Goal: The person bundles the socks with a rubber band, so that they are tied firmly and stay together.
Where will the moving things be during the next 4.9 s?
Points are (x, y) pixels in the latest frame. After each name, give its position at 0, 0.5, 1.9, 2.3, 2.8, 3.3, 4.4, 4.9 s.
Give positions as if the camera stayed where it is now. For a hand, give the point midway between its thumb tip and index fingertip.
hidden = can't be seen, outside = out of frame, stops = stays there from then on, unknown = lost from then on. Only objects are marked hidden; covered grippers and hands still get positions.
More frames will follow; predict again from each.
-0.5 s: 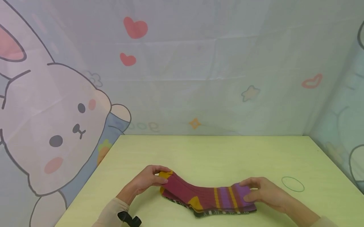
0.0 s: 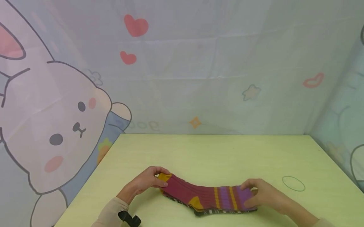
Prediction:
left hand: (169, 175) (169, 177) (165, 182) (166, 180) (171, 167) (185, 164) (220, 174) (238, 192)
right hand: (238, 192) (238, 193) (239, 192) (239, 191) (242, 184) (247, 179) (262, 177) (274, 176)

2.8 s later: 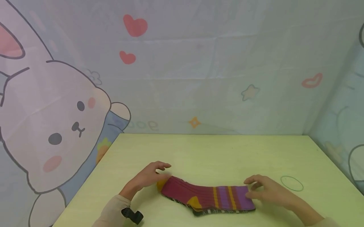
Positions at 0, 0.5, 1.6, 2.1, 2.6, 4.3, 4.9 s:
maroon and purple striped sock: (205, 196) (205, 196) (205, 196) (205, 196) (208, 203) stops
thin green rubber band: (292, 183) (292, 183) (292, 183) (292, 183) (292, 183) (286, 184) (283, 177)
left hand: (171, 166) (184, 164) (219, 174) (236, 192) (239, 197) (233, 192) (232, 191)
right hand: (240, 184) (245, 179) (261, 177) (272, 176) (278, 177) (281, 182) (282, 166)

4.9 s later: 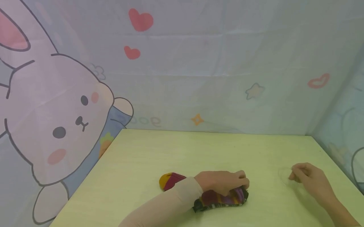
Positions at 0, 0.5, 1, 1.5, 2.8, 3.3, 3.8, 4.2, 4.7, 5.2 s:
stack of maroon and dark patterned socks: (210, 206) (211, 204) (212, 203) (214, 203) (216, 202) stops
thin green rubber band: (286, 175) (294, 171) (291, 169) (273, 172) (239, 180) (238, 181) (237, 182) (236, 183) (236, 185) (237, 187)
left hand: (234, 189) (235, 187) (231, 183) (233, 178) (235, 173) (235, 171) (234, 172) (234, 173) (235, 174) (232, 174)
right hand: (284, 165) (285, 161) (279, 160) (261, 165) (231, 169) (231, 169) (231, 171) (230, 175) (231, 176) (234, 172)

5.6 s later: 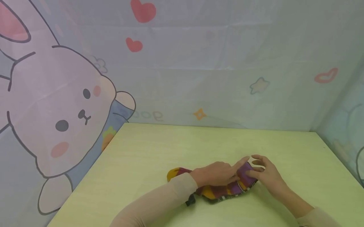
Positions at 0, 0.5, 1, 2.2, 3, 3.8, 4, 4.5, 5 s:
thin green rubber band: (240, 183) (244, 179) (243, 175) (255, 180) (256, 179) (256, 168) (258, 169) (256, 171) (252, 170)
left hand: (238, 166) (240, 171) (234, 173) (230, 182) (230, 182) (231, 183) (230, 181) (231, 176) (235, 173)
right hand: (243, 160) (242, 160) (240, 166) (261, 184) (266, 163) (247, 155) (246, 156) (243, 159) (240, 164)

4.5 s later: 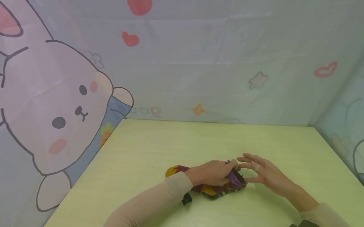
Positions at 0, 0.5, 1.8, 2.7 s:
maroon and purple striped sock: (213, 189) (216, 189) (221, 188) hidden
thin green rubber band: (254, 166) (250, 166) (247, 174) hidden
right hand: (241, 155) (238, 159) (239, 173) unknown

